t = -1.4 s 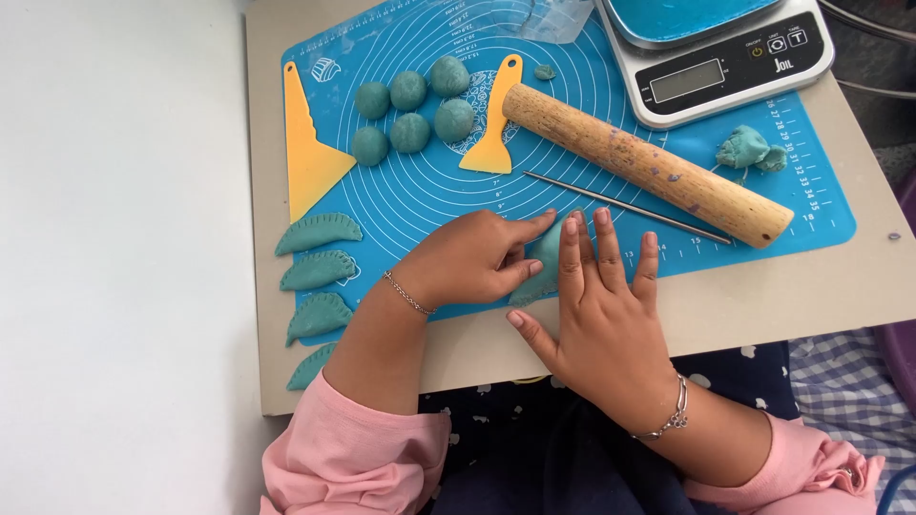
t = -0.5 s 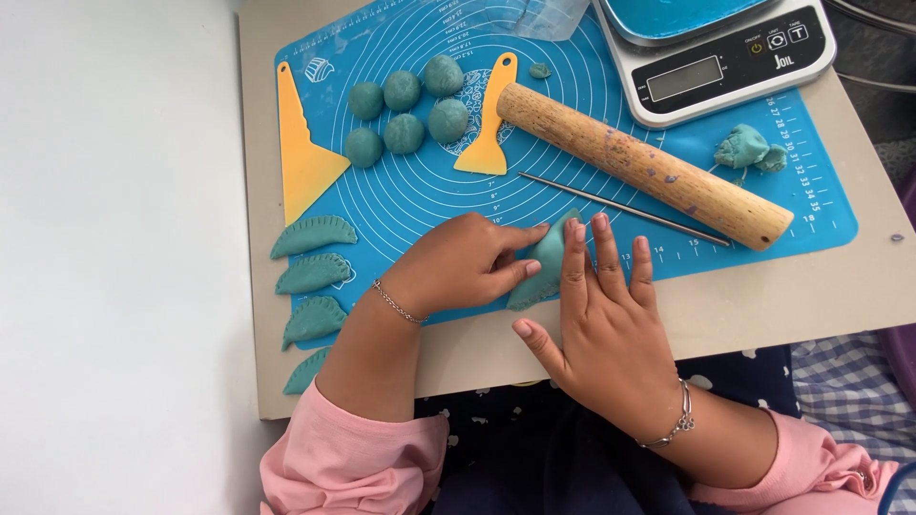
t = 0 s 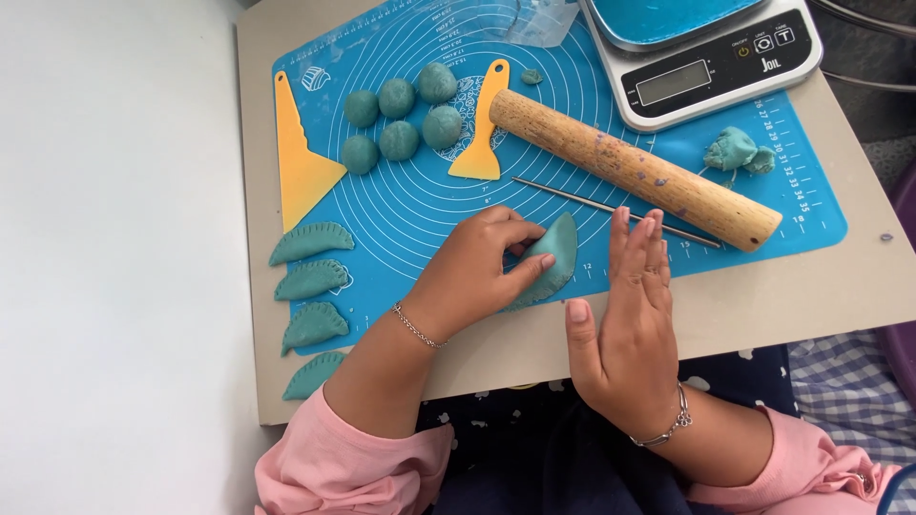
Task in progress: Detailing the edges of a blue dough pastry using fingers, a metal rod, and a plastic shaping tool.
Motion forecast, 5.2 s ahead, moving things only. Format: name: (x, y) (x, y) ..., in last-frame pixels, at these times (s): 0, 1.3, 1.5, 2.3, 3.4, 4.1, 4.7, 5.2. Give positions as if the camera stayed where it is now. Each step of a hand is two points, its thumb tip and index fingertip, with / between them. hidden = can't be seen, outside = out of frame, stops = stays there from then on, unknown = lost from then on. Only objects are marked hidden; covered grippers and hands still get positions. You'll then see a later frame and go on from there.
blue half-moon dough pastry: (550, 260) (557, 283) (557, 282) (550, 287) stops
left hand: (552, 261)/(549, 234) (565, 285)/(537, 268) (557, 264)/(534, 268) (545, 296)/(508, 307) (538, 307)/(507, 308) (539, 311)/(513, 310) (536, 317)/(513, 312) (531, 329)/(511, 315)
right hand: (576, 302)/(622, 222) (582, 308)/(604, 240) (548, 340)/(584, 258) (524, 361)/(565, 261) (562, 326)/(599, 240) (544, 343)/(578, 250) (510, 356)/(563, 258) (517, 371)/(572, 285)

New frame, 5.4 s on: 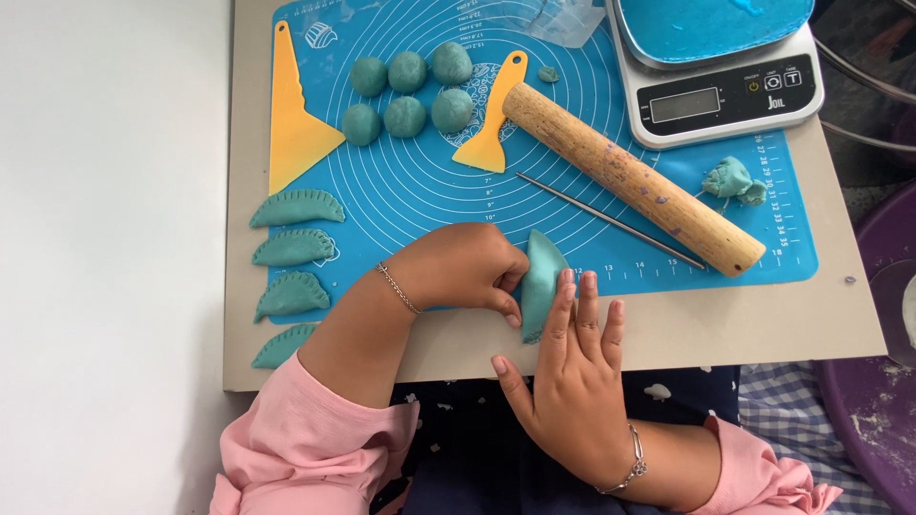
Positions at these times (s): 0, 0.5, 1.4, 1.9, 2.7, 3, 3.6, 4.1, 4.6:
left hand: (516, 325)/(497, 296) (517, 322)/(496, 291) (531, 331)/(498, 289) (521, 331)/(497, 292) (523, 328)/(497, 291) (525, 327)/(499, 291) (518, 325)/(496, 290) (525, 330)/(508, 272) (542, 344)/(504, 278)
right hand: (493, 361)/(562, 285) (474, 362)/(540, 292) (517, 359)/(580, 275) (554, 364)/(580, 269) (503, 374)/(566, 299) (482, 373)/(557, 301) (568, 364)/(605, 281) (540, 357)/(596, 286) (592, 342)/(646, 272)

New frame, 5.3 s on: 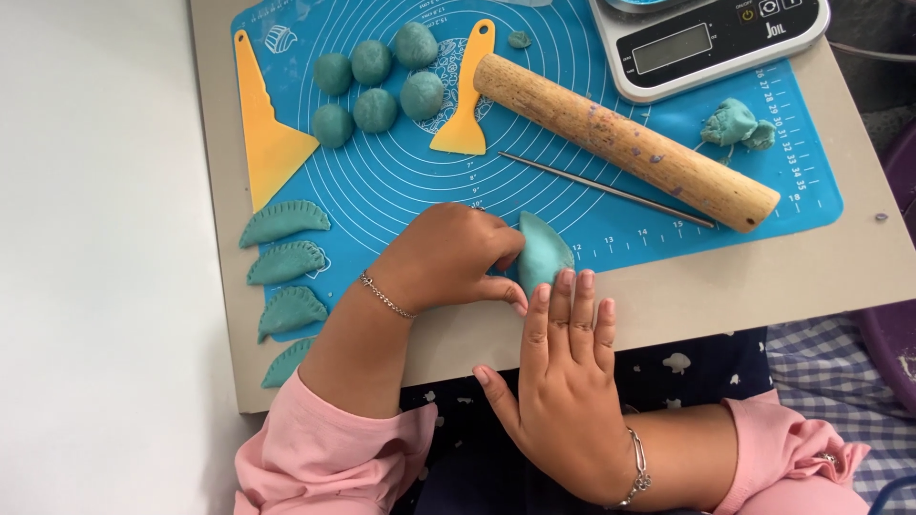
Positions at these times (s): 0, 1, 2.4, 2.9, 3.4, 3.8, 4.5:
left hand: (531, 308)/(493, 266) (529, 311)/(490, 270) (525, 313)/(486, 271) (518, 299)/(485, 268) (526, 300)/(483, 265) (570, 304)/(554, 248) (573, 401)/(572, 287)
right hand: (475, 369)/(539, 286) (461, 385)/(537, 291) (435, 442)/(492, 337) (443, 453)/(463, 356) (517, 381)/(514, 326) (633, 268)/(635, 213) (636, 260)/(634, 221)

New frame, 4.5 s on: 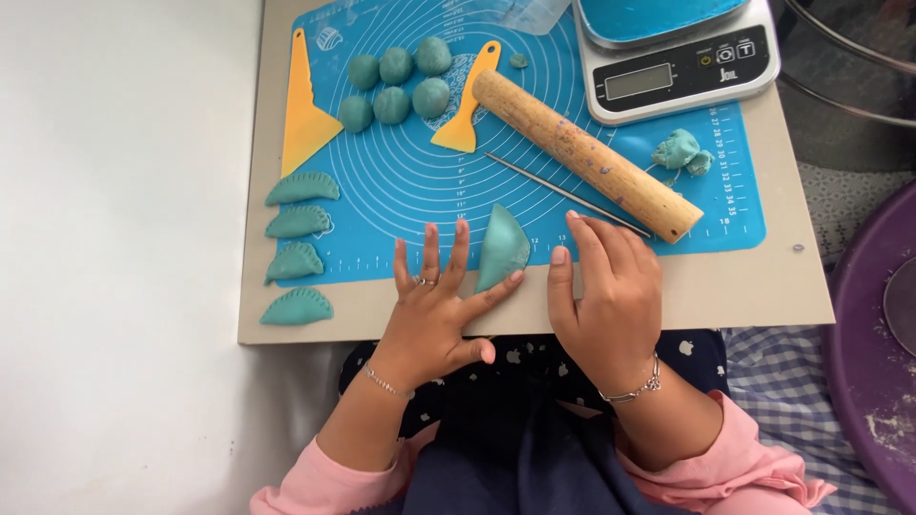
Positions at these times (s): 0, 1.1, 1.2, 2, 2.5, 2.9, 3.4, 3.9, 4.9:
left hand: (498, 363)/(520, 271) (475, 381)/(500, 299) (476, 377)/(501, 299) (501, 371)/(517, 287) (520, 371)/(526, 277) (537, 360)/(530, 266) (552, 361)/(534, 258) (561, 339)/(533, 248) (587, 317)/(524, 223)
right hand: (562, 246)/(567, 215) (557, 255)/(566, 225) (557, 255)/(567, 225) (550, 255)/(562, 226) (550, 257)/(560, 228) (550, 260)/(559, 231) (552, 260)/(563, 231) (553, 262)/(562, 232) (584, 253)/(576, 229)

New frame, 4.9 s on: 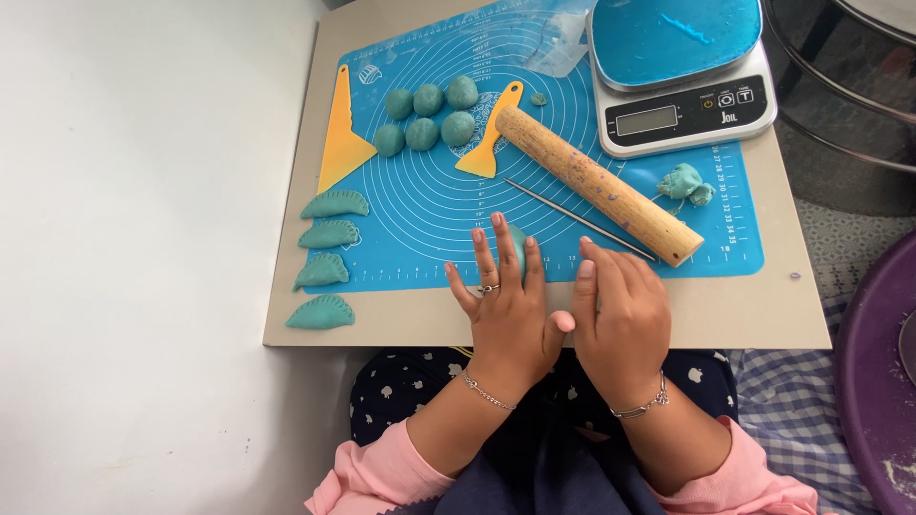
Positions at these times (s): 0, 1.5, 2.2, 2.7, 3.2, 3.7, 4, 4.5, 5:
blue half-moon dough pastry: (517, 250) hidden hidden (515, 265) (508, 267) (503, 271) stops
left hand: (585, 324)/(531, 239) (582, 256)/(516, 222) (573, 245)/(505, 223) (558, 321)/(519, 263) (493, 287)/(489, 243) (497, 285)/(495, 240) (495, 283)/(494, 238) (495, 281)/(494, 237) (484, 281)/(494, 236)
right hand: (583, 265)/(578, 244) (578, 273)/(583, 239) (573, 278)/(581, 245) (582, 272)/(582, 243) (506, 293)/(521, 239) (501, 288)/(512, 237) (501, 266)/(505, 229) (508, 254)/(503, 223) (502, 283)/(514, 231)

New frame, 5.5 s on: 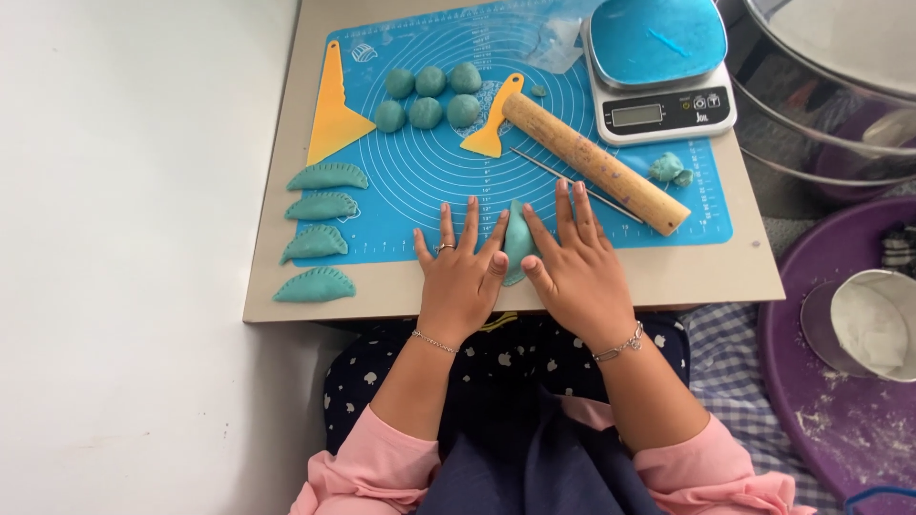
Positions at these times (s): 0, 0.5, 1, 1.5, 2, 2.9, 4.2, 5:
left hand: (505, 251)/(506, 212) (507, 255)/(506, 215) (508, 256)/(507, 217) (508, 256)/(506, 215) (508, 255)/(506, 216) (484, 248)/(507, 218) (467, 251)/(501, 223) (500, 252)/(496, 223)
right hand: (517, 258)/(527, 208) (519, 259)/(531, 215) (507, 272)/(532, 220) (507, 271)/(534, 223) (501, 282)/(536, 228) (483, 281)/(543, 232) (473, 288)/(529, 254) (497, 295)/(519, 267)

